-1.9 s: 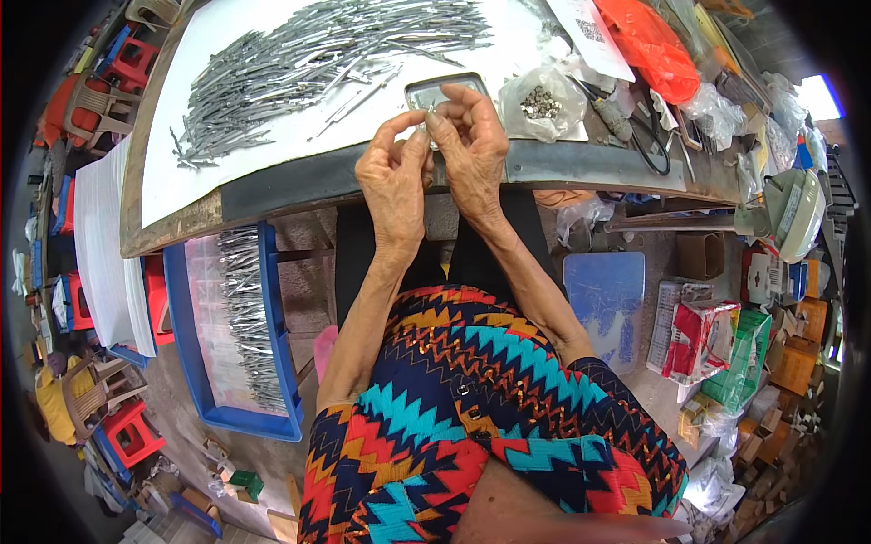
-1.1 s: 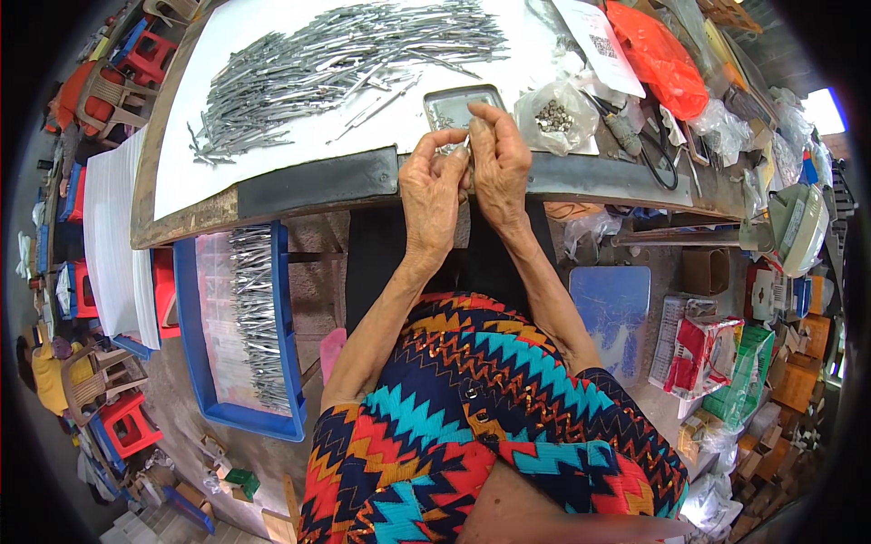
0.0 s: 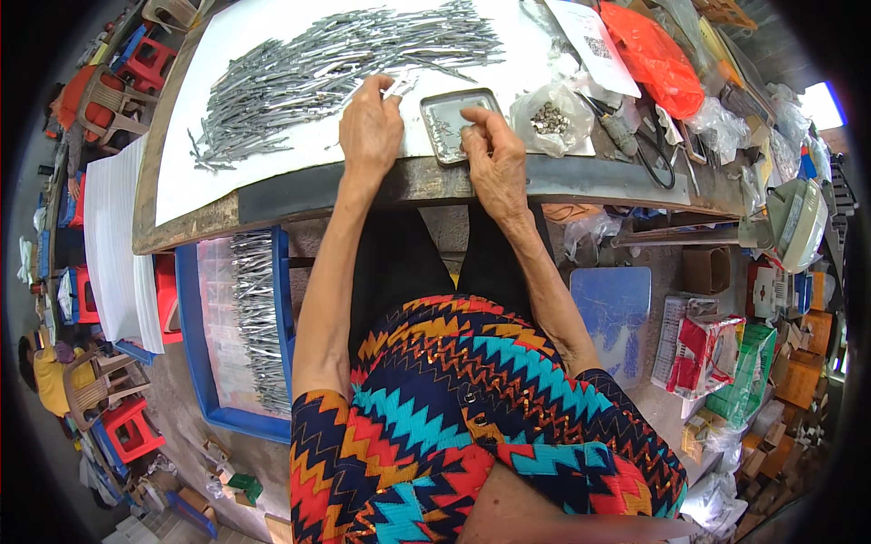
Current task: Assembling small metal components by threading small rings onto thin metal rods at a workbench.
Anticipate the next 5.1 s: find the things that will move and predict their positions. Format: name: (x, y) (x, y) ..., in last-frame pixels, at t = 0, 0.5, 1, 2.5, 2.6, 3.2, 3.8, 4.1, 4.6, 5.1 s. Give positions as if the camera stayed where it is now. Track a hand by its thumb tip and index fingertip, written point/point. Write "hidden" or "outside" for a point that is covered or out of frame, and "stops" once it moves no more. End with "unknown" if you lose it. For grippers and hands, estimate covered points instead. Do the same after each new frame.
thin metal rod assembly: (396, 104) (406, 102) (410, 107) (426, 146) (427, 146) (415, 153) (416, 155) (419, 153) (439, 152) (447, 148)
left hand: (391, 97)/(388, 89) (394, 107)/(385, 98) (403, 116)/(391, 109) (427, 131)/(429, 135) (429, 132)/(430, 135) (425, 142)/(422, 137) (431, 150)/(427, 145) (433, 148)/(431, 144) (452, 149)/(448, 144) (460, 159)/(455, 150)
right hand: (470, 133)/(467, 121) (472, 121)/(468, 116) (457, 119)/(461, 117) (466, 113)/(470, 115) (465, 113)/(469, 115) (468, 130)/(467, 127) (457, 136)/(466, 129) (465, 125)/(469, 124) (472, 127)/(474, 119) (474, 130)/(475, 122)

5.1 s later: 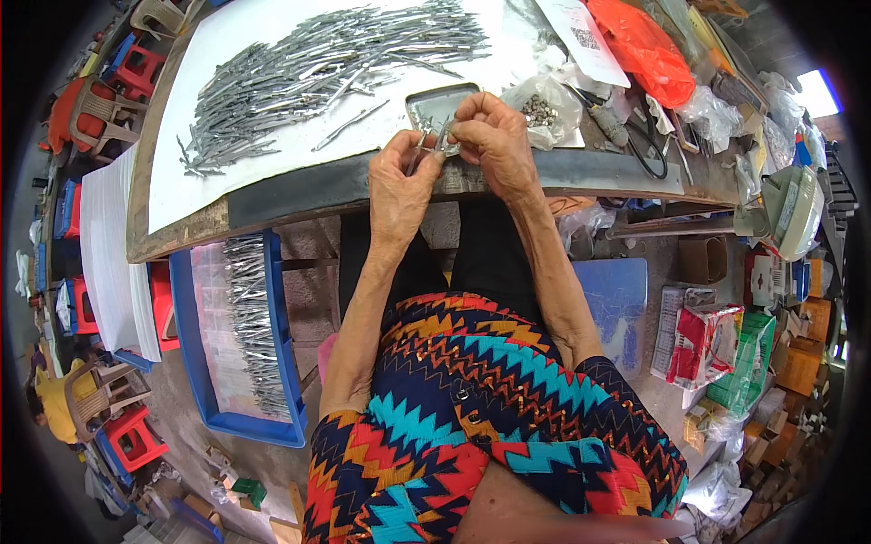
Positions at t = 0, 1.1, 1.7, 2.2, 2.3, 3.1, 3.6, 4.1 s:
thin metal rod assembly: (430, 146) (438, 136) (441, 140) (429, 148) (425, 146) (423, 146) (418, 164) (414, 139)
left hand: (445, 156)/(440, 147) (444, 148)/(438, 135) (444, 150)/(448, 132) (442, 156)/(446, 143) (441, 154)/(443, 142) (434, 152)/(434, 141) (425, 152)/(432, 142) (427, 141)/(430, 132)
right hand: (458, 126)/(460, 118) (459, 125)/(463, 117) (528, 116)/(527, 114) (531, 114)/(535, 114) (536, 112)/(539, 111) (445, 142)/(446, 128) (447, 138)/(448, 110) (441, 127)/(439, 105)

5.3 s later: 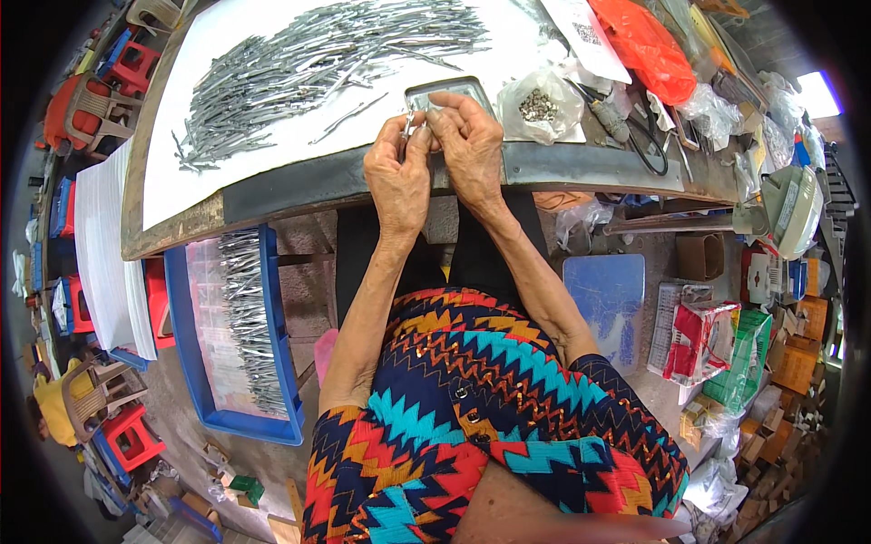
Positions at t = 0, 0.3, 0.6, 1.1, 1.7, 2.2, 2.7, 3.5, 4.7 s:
thin metal rod assembly: (411, 129) (415, 131) (398, 139) (397, 142) (405, 135) (418, 124) (428, 132) (427, 145) (427, 131)
left hand: (427, 127)/(427, 120) (430, 130)/(431, 119) (421, 132)/(420, 123) (417, 139)/(417, 128) (418, 137)/(421, 126) (427, 131)/(431, 119) (436, 134)/(440, 123) (436, 148)/(440, 137) (437, 132)/(435, 117)
right hand: (436, 110)/(431, 104) (445, 104)/(434, 105) (468, 99)/(459, 91) (441, 120)/(442, 118) (438, 118)/(441, 113) (445, 123)/(444, 116) (454, 126)/(453, 122) (454, 138)/(456, 132) (452, 114)/(449, 109)

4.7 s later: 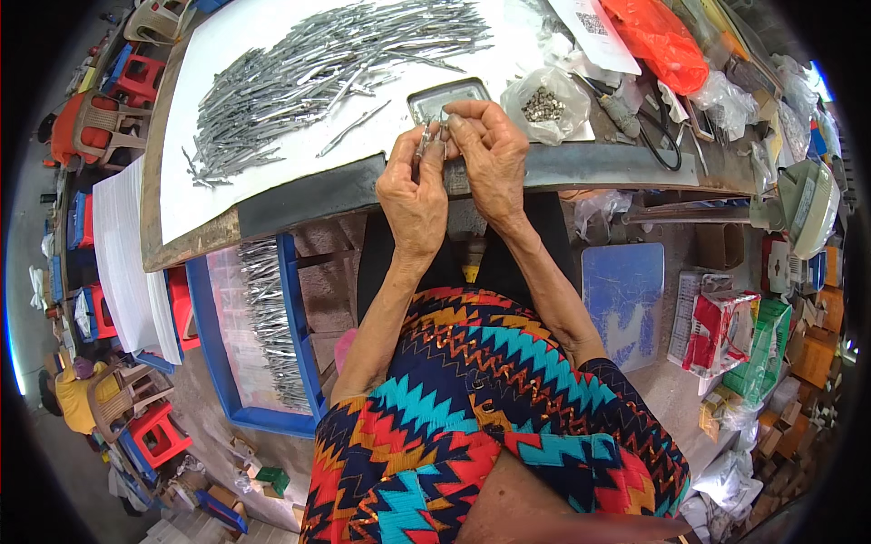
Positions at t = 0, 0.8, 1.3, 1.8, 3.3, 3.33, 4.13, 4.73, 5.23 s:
thin metal rod assembly: (429, 140) (422, 145) (421, 143) (433, 151) (363, 137) (358, 136) hidden hidden hidden
thin metal rod assembly: (352, 126) (352, 126) (352, 126) (352, 126) hidden hidden (364, 113) (361, 100) (376, 121)
left hand: (438, 141)/(436, 125) (435, 144)/(435, 130) (433, 146)/(434, 132) (450, 152)/(447, 139) (385, 126)/(388, 115) (370, 121)/(375, 112) (360, 119)/(345, 120) (360, 109)/(351, 111) (398, 124)/(391, 118)
right hand: (452, 122)/(450, 116) (454, 111)/(443, 109) (450, 121)/(454, 104) (460, 127)/(459, 107) (504, 118)/(495, 109) (516, 116)/(506, 108) (534, 108)/(537, 106) (467, 117)/(467, 115) (446, 119)/(456, 114)

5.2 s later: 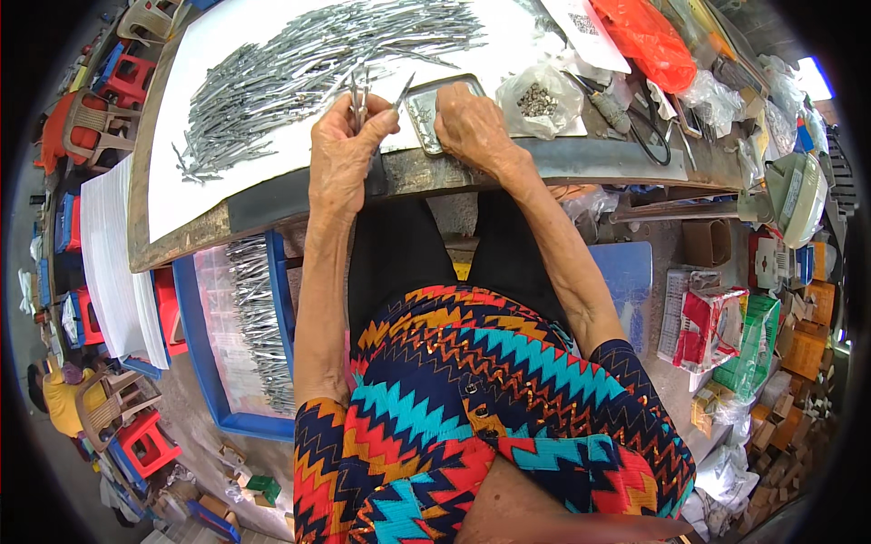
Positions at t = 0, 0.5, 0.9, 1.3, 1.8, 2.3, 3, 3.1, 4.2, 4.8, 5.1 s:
thin metal rod assembly: (373, 113) (418, 130) (430, 134) (434, 136) (431, 128) (435, 123) (435, 129) (435, 128) (430, 131) (427, 132) (423, 147)
left hand: (396, 116)/(389, 110) (433, 135)/(426, 121) (442, 130)/(438, 113) (436, 132)/(442, 119) (442, 139)/(443, 123) (448, 132)/(443, 119) (449, 134)/(453, 123) (450, 135)/(453, 124) (438, 135)/(442, 124) (435, 139)/(440, 127) (430, 138)/(439, 128)
right hand: (441, 115)/(450, 110) (457, 107)/(458, 107) (464, 112)/(456, 105) (465, 111)/(462, 102) (459, 118)/(465, 105) (456, 113)/(462, 96) (536, 108)/(535, 102) (536, 108)/(535, 102) (453, 128)/(456, 115) (453, 126)/(456, 115) (457, 124)/(459, 105)

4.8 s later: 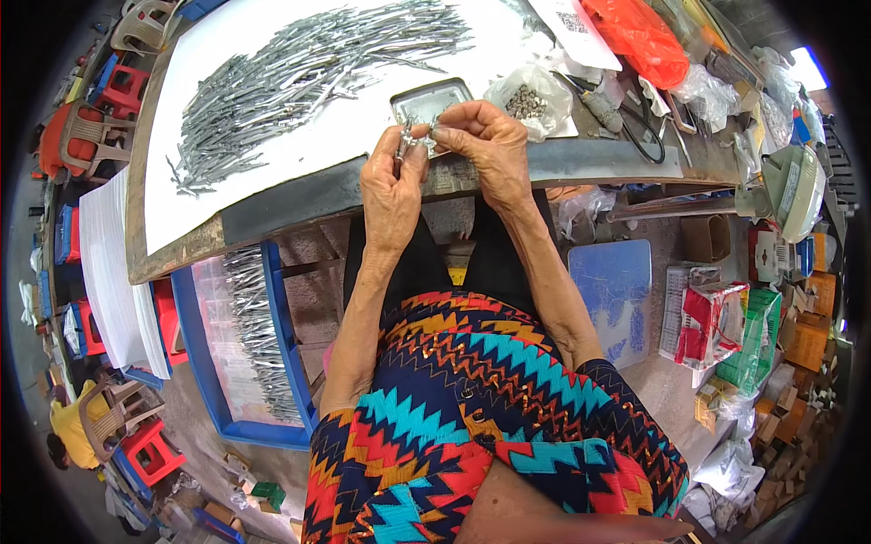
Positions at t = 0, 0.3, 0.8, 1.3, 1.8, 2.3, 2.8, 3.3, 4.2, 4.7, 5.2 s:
thin metal rod assembly: (414, 139) (410, 155) (404, 134) (409, 129) (410, 130) (410, 132) (410, 132) (411, 133) (403, 131) (382, 142) (402, 138)
left hand: (422, 146)/(428, 133) (417, 145)/(426, 135) (417, 139)/(421, 128) (421, 131)/(423, 122) (419, 132)/(423, 121) (419, 131)/(422, 120) (425, 134)/(431, 122) (419, 134)/(427, 123) (412, 128)/(420, 118) (395, 137)/(401, 125) (412, 136)/(419, 125)
right hand: (441, 132)/(444, 120) (445, 129)/(447, 111) (433, 124)/(433, 102) (436, 118)/(437, 101) (436, 118)/(434, 103) (435, 114)/(431, 104) (441, 112)/(437, 100) (443, 124)/(442, 97) (439, 115)/(436, 97) (504, 102)/(498, 95) (492, 121)/(489, 117)

